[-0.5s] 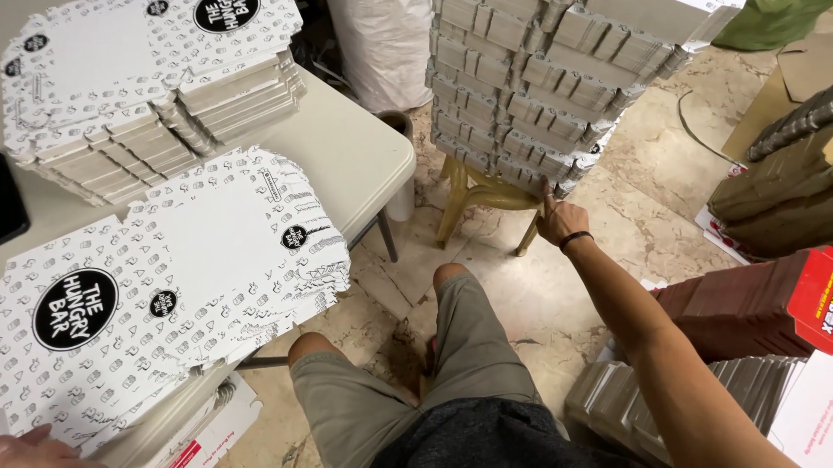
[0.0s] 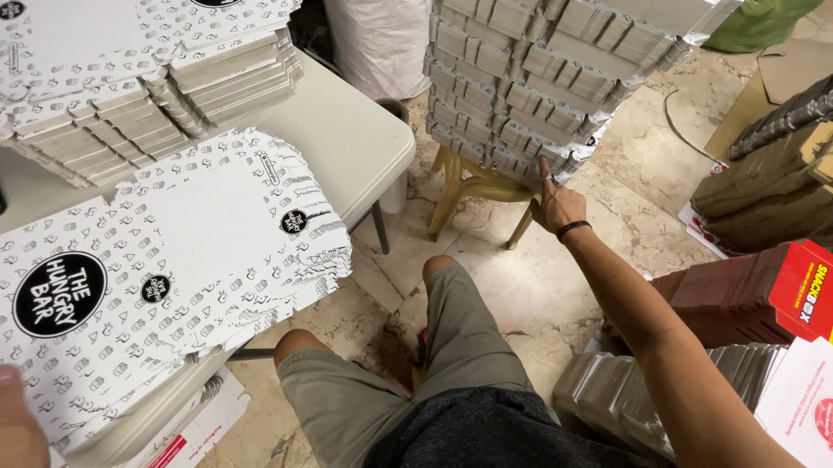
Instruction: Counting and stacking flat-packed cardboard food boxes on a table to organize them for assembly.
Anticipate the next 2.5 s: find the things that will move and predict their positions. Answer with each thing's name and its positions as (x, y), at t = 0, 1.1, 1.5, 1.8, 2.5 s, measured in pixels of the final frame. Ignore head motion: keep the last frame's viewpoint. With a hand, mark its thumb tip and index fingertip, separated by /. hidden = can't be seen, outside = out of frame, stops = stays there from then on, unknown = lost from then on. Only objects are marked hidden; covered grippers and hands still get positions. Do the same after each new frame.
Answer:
right hand: (532, 203)/(542, 157) (532, 200)/(541, 155) (537, 196)/(539, 155) (539, 195)/(540, 153) (538, 220)/(528, 190)

